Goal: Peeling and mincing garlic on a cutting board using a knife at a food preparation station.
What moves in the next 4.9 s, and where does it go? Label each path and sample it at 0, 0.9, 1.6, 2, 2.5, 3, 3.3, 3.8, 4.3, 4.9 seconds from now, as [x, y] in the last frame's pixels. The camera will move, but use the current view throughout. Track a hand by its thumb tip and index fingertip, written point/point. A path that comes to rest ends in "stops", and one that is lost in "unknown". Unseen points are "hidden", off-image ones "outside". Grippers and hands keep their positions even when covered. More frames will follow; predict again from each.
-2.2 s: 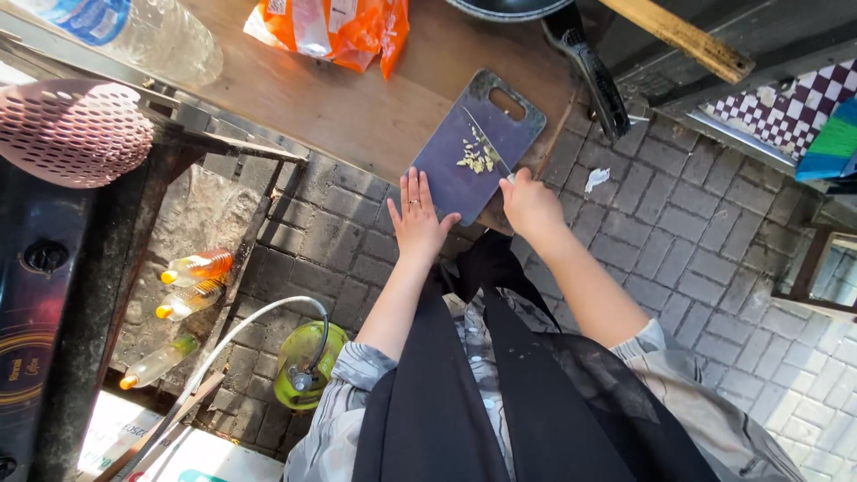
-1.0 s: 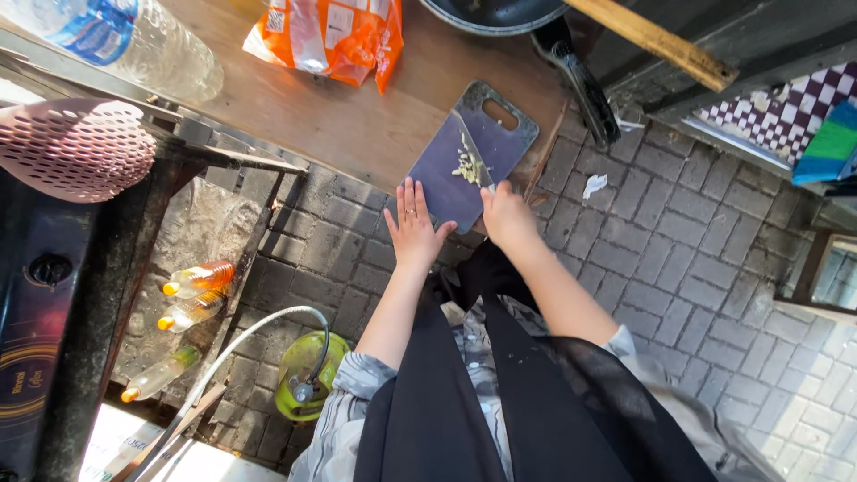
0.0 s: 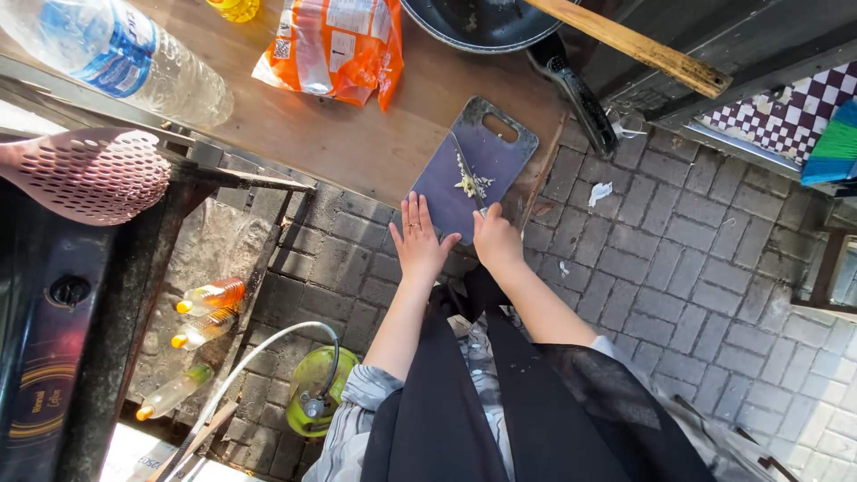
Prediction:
small kitchen knife: [467, 175] [462, 178] [457, 179] [462, 176] [465, 175] [470, 173] [453, 188] [463, 186] [486, 156] [494, 166]
pile of minced garlic: [471, 183] [471, 183] [471, 183] [471, 183] [471, 183] [471, 183] [469, 183] [479, 172] [484, 167] [482, 180]
right hand: [475, 212]/[495, 212] [469, 212]/[488, 210] [466, 216]/[487, 209] [477, 211]/[497, 205] [487, 206]/[504, 197] [494, 198]/[510, 188] [477, 219]/[491, 217] [488, 216]/[504, 210] [513, 180]/[527, 167] [505, 203]/[514, 212]

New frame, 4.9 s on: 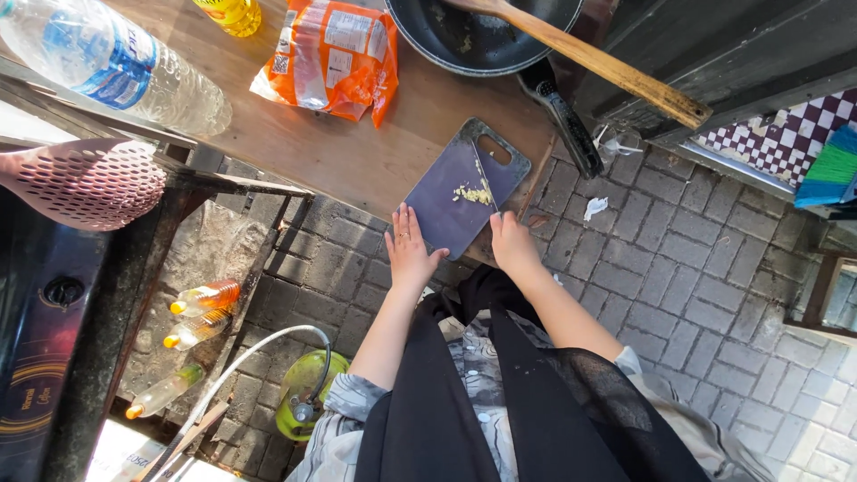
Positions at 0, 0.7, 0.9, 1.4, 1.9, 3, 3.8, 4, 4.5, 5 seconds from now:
small kitchen knife: [485, 181] [472, 181] [473, 177] [467, 174] [464, 173] [462, 180] [469, 181] [467, 181] [463, 180] [459, 180]
right hand: [494, 217]/[504, 226] [481, 217]/[492, 228] [481, 211]/[493, 223] [475, 213]/[489, 224] [473, 210]/[487, 222] [470, 215]/[491, 218] [481, 211]/[500, 214] [480, 211]/[499, 214] [470, 213]/[490, 218] [464, 214]/[487, 211]

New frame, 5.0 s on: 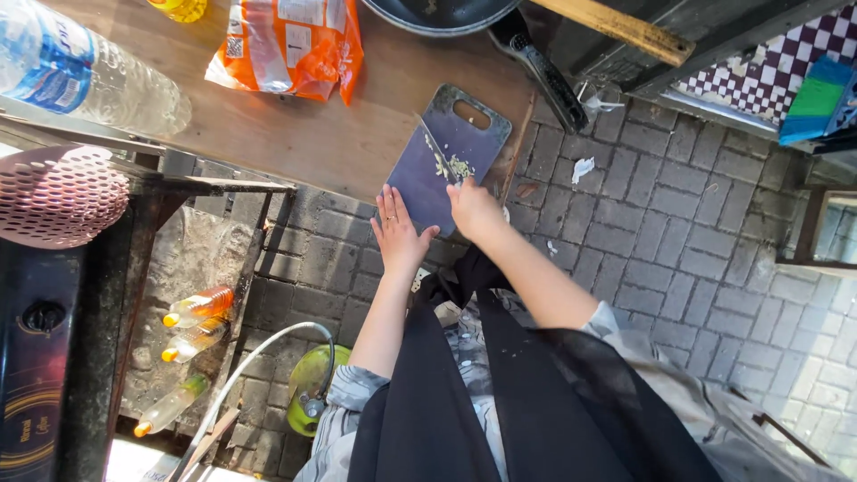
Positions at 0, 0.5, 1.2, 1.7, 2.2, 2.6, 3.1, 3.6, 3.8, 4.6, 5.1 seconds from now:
right hand: [451, 188]/[474, 183] [448, 188]/[469, 189] [453, 193]/[474, 191] [475, 188]/[492, 182] [476, 173]/[495, 168] [471, 186]/[491, 180] [473, 188]/[491, 185] [464, 190]/[486, 187] [461, 185]/[482, 182] [450, 185]/[472, 182] [449, 192]/[470, 188]

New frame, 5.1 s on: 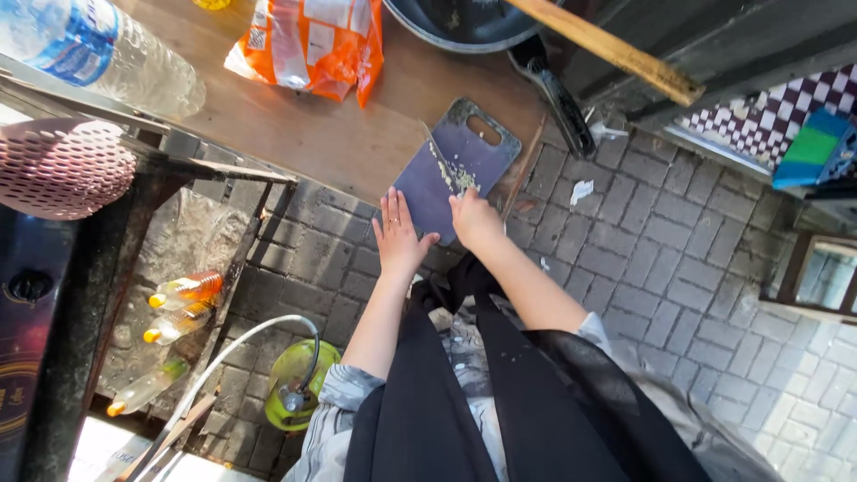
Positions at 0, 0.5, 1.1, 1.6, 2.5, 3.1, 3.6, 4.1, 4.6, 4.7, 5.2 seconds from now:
small kitchen knife: [441, 161] [457, 172] [463, 162] [462, 162] [451, 174] [459, 178] [467, 147] [457, 151] [477, 144] [480, 158] [453, 200]
purple cutting board: [454, 173] [456, 176] [458, 173] [457, 170] [457, 178] [456, 175] [455, 173] [455, 175] [452, 177] [449, 185] [441, 207]
pile of minced garlic: [459, 178] [459, 178] [459, 178] [459, 178] [459, 178] [466, 170] [473, 159] [476, 160] [480, 161] [472, 175] [467, 197]
left hand: [437, 243]/[400, 197] [438, 241]/[399, 195] [437, 243]/[400, 196] [438, 241]/[400, 196] [438, 243]/[400, 197] [438, 242]/[399, 195] [437, 243]/[398, 196] [437, 244]/[398, 197] [440, 237]/[437, 244] [437, 245]/[431, 244] [420, 263]/[412, 254]
right hand: [452, 204]/[473, 203] [475, 205]/[493, 202] [482, 196]/[501, 189] [472, 204]/[494, 202] [462, 206]/[484, 204] [472, 207]/[492, 206] [494, 184]/[512, 176] [498, 177]/[509, 166] [502, 191]/[498, 193] [500, 206]/[500, 204] [483, 235]/[494, 222]

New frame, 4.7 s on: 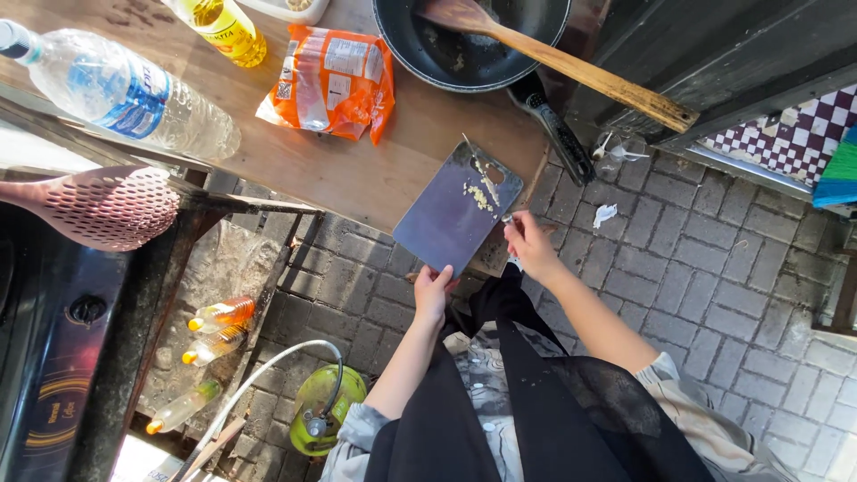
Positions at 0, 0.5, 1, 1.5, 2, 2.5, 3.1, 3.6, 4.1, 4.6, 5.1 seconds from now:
small kitchen knife: [486, 181] [463, 221] [517, 257] [489, 196] [504, 224] [548, 262] [505, 230] [486, 228] [457, 243] [471, 209] [465, 213]
purple cutting board: [459, 206] [451, 227] [446, 222] [448, 228] [448, 229] [450, 228] [461, 230] [458, 231] [449, 230] stops
pile of minced garlic: [478, 197] [472, 217] [472, 221] [472, 221] [472, 221] [472, 221] [487, 225] [473, 224] [465, 225] stops
left hand: [449, 264]/[444, 264] [431, 282]/[424, 273] [423, 277]/[416, 268] [423, 281]/[414, 271] [422, 283]/[415, 273] [428, 282]/[423, 274] [455, 287]/[445, 276] [449, 289]/[438, 279] [428, 286]/[420, 281] [425, 285]/[414, 276] [427, 281]/[416, 273]
right hand: [507, 226]/[508, 224] [493, 255]/[503, 242] [539, 292]/[550, 280] [511, 235]/[509, 240] [530, 258]/[530, 263] [566, 303]/[564, 306] [507, 275]/[519, 270] [496, 263]/[507, 255] [494, 270]/[501, 260] [503, 235]/[509, 225] [491, 238]/[511, 240]

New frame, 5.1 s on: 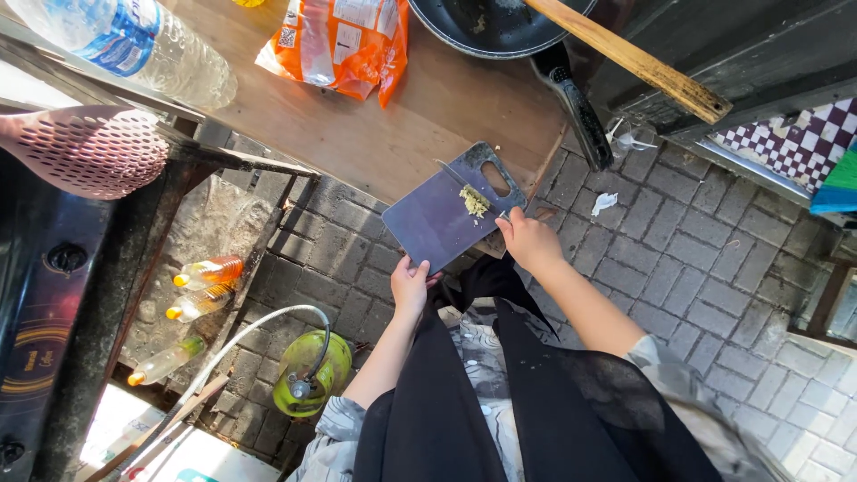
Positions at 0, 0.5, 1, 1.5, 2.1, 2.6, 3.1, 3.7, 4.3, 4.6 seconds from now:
right hand: [497, 219]/[517, 223] [491, 223]/[511, 223] [491, 225]/[512, 224] [497, 217]/[515, 214] [499, 219]/[515, 213] [491, 222]/[511, 213] [488, 232]/[508, 223] [483, 234]/[502, 222] stops

